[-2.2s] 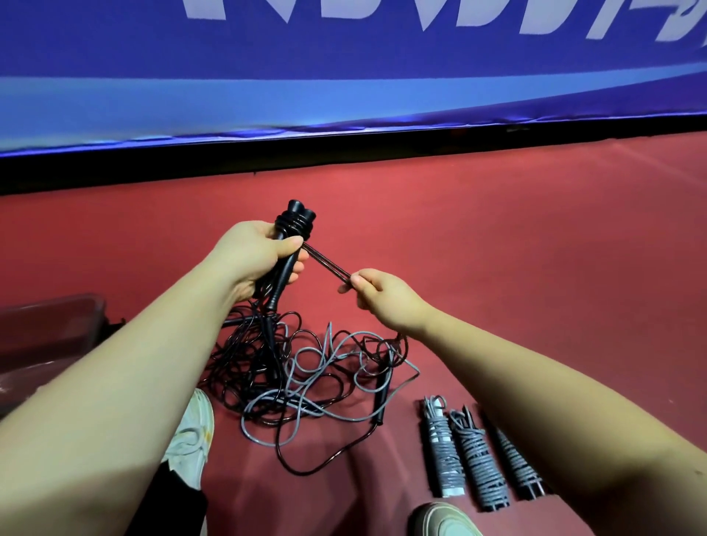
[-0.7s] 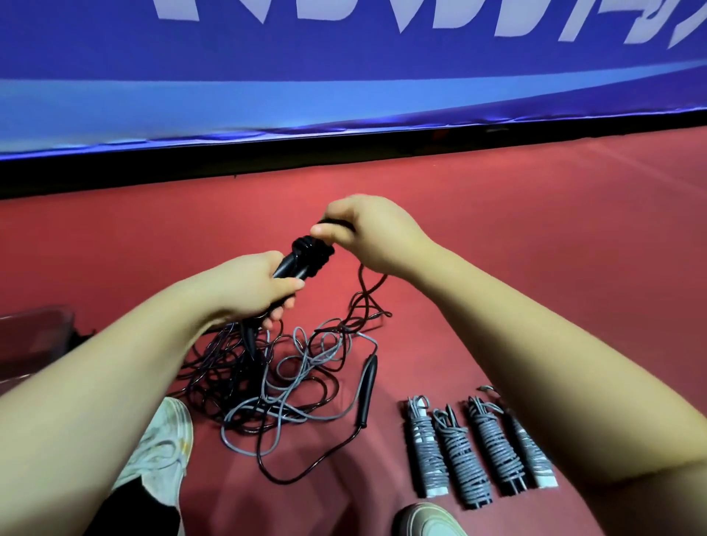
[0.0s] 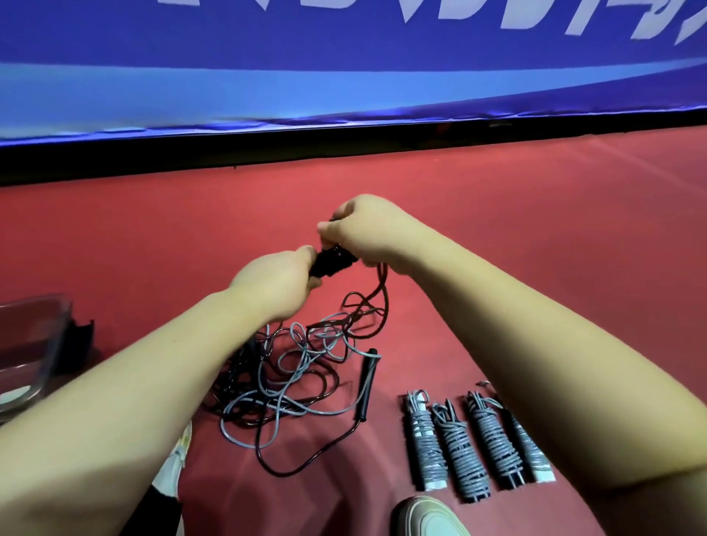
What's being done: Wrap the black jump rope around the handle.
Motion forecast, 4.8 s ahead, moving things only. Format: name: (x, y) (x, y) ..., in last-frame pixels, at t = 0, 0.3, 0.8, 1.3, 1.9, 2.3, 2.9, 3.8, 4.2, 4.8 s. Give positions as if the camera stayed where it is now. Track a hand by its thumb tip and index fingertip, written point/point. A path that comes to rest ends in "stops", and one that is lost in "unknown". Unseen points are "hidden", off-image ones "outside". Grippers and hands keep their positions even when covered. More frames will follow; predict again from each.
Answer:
black jump rope: (320, 266) (353, 300) (379, 281) (301, 224) (247, 185) (241, 166) (250, 191) (281, 220) (323, 260) (371, 315)
left hand: (315, 273)/(302, 266) (345, 312)/(326, 299) (382, 298)/(407, 254) (308, 228)/(318, 228) (250, 184)/(261, 184) (252, 168)/(264, 170) (263, 190)/(264, 184) (283, 234)/(271, 236) (335, 275)/(310, 258) (381, 336)/(346, 323)
right hand: (319, 225)/(326, 240) (344, 258)/(366, 267) (385, 281)/(376, 274) (321, 237)/(315, 237) (401, 242)/(397, 256) (422, 286)/(427, 269) (294, 222)/(304, 207) (294, 221)/(307, 243) (341, 259)/(360, 262) (370, 264)/(352, 268)

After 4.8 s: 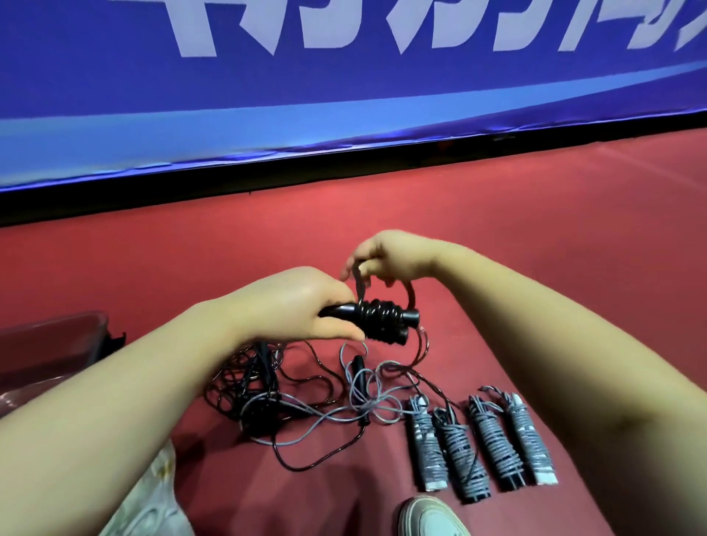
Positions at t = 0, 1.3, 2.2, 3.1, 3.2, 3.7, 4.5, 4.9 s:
black jump rope: (359, 317) (266, 244) (314, 231) (272, 247) (272, 249) (250, 213) (258, 226) (255, 216)
left hand: (364, 333)/(334, 324) (273, 234)/(269, 233) (293, 205)/(310, 225) (271, 215)/(265, 228) (279, 211)/(262, 230) (229, 196)/(243, 181) (241, 215)/(253, 202) (241, 203)/(256, 197)
right hand: (360, 274)/(344, 278) (292, 271)/(288, 290) (307, 230)/(336, 241) (277, 269)/(308, 248) (268, 260)/(301, 240) (298, 221)/(285, 234) (297, 229)/(276, 235) (285, 227)/(274, 249)

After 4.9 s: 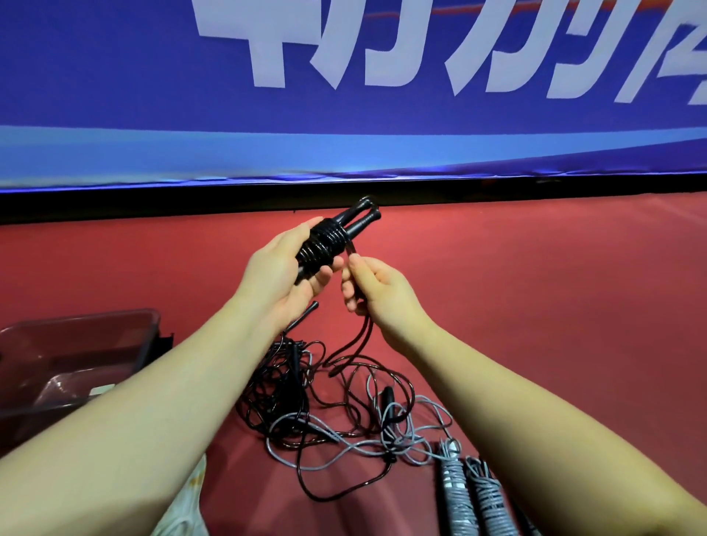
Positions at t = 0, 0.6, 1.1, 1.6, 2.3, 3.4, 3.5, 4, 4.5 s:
black jump rope: (325, 242) (358, 316) (349, 278) (338, 248) (363, 322) (343, 270) (340, 273) (348, 264) (341, 260)
left hand: (313, 228)/(326, 224) (366, 307)/(370, 294) (355, 274)/(363, 261) (330, 232)/(346, 223) (370, 326)/(373, 296) (341, 260)/(360, 240) (336, 260)/(359, 241) (343, 254)/(367, 233) (336, 248)/(350, 230)
right hand: (350, 255)/(338, 274) (381, 298)/(396, 307) (383, 264)/(376, 268) (377, 269)/(365, 273) (388, 279)/(399, 309) (381, 279)/(368, 262) (380, 281)/(365, 267) (412, 279)/(405, 290) (419, 279)/(407, 259)

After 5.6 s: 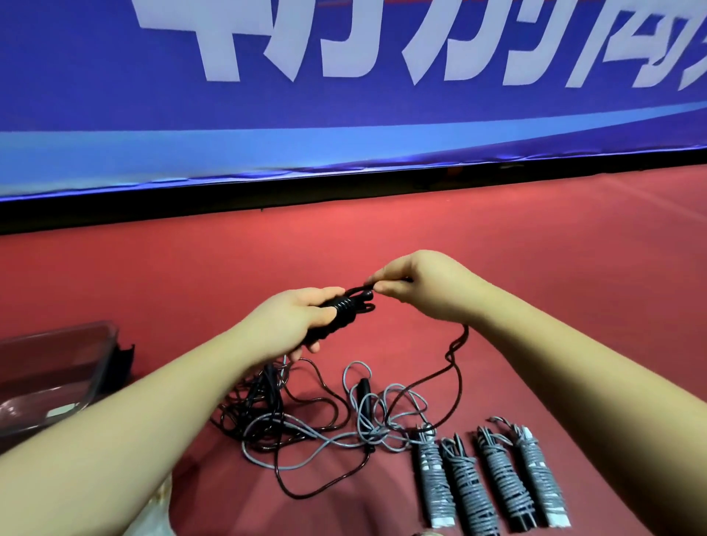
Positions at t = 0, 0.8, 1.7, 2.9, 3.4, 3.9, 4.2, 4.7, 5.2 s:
black jump rope: (333, 315) (345, 301) (321, 261) (321, 284) (334, 269) (366, 373) (329, 312) (315, 294) (333, 301)
left hand: (334, 310)/(351, 286) (356, 314)/(369, 269) (318, 258)/(349, 223) (324, 289)/(331, 247) (335, 266)/(381, 236) (382, 371)/(388, 352) (335, 310)/(339, 282) (315, 298)/(324, 259) (335, 292)/(359, 266)
right hand: (372, 281)/(362, 282) (376, 250)/(381, 250) (368, 252)/(360, 261) (359, 279)/(343, 277) (360, 300)/(366, 315) (375, 302)/(393, 304) (350, 287)/(365, 292) (359, 300)/(356, 304) (365, 307)/(352, 320)

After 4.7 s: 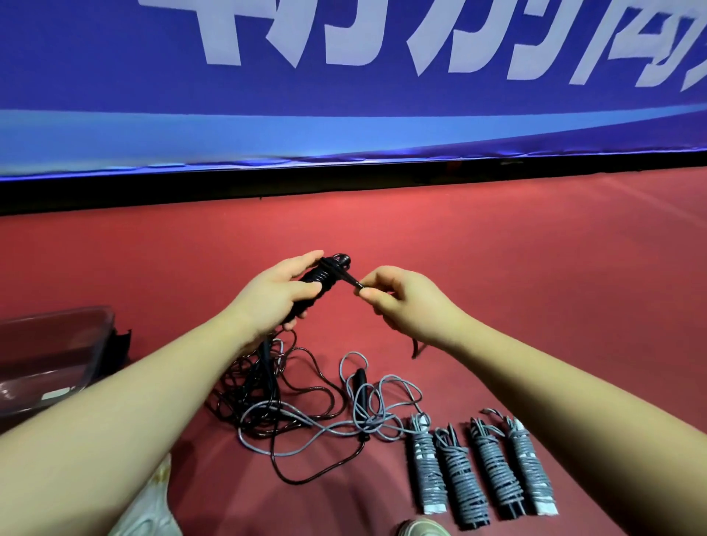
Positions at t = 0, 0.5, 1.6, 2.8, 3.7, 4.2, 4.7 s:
black jump rope: (316, 283) (334, 290) (358, 350) (363, 339) (344, 251) (355, 257) (321, 249)
left hand: (317, 287)/(325, 247) (338, 280)/(361, 255) (365, 362)/(350, 326) (368, 362)/(389, 327) (354, 267)/(350, 230) (371, 280)/(359, 232) (337, 262)/(323, 209)
right hand: (361, 289)/(357, 293) (366, 297)/(353, 309) (370, 305)/(368, 313) (378, 307)/(374, 297) (372, 244)/(366, 209) (378, 220)/(360, 218) (375, 202)/(366, 208)

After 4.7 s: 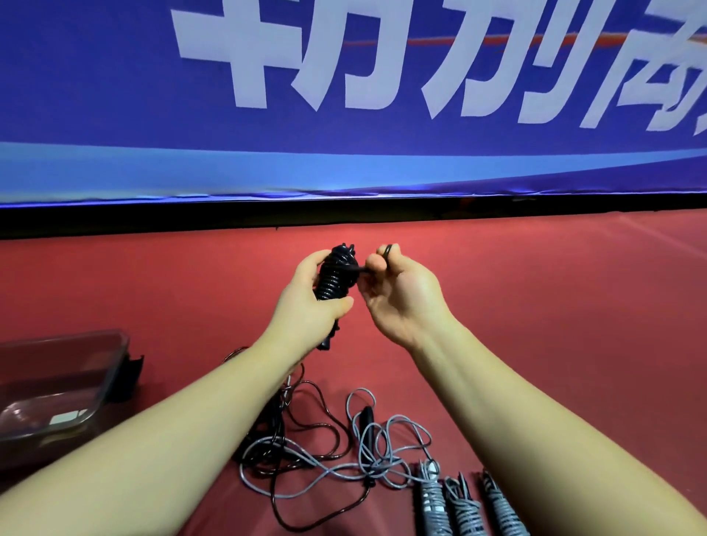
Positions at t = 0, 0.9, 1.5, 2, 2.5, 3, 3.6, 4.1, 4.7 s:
black jump rope: (334, 287) (352, 287) (335, 270) (326, 282) (336, 299) (333, 299) (333, 299) (326, 301) (330, 294)
left hand: (349, 300)/(337, 248) (358, 308)/(348, 247) (347, 285)/(327, 222) (337, 294)/(321, 241) (358, 299)/(336, 239) (355, 300)/(350, 233) (350, 307)/(353, 235) (346, 317)/(365, 245) (351, 309)/(357, 255)
right hand: (388, 243)/(379, 250) (381, 272)/(379, 218) (373, 240)/(372, 241) (342, 246)/(338, 236) (347, 250)/(335, 241) (350, 250)/(357, 235) (359, 262)/(351, 209) (359, 272)/(358, 255) (361, 272)/(361, 256)

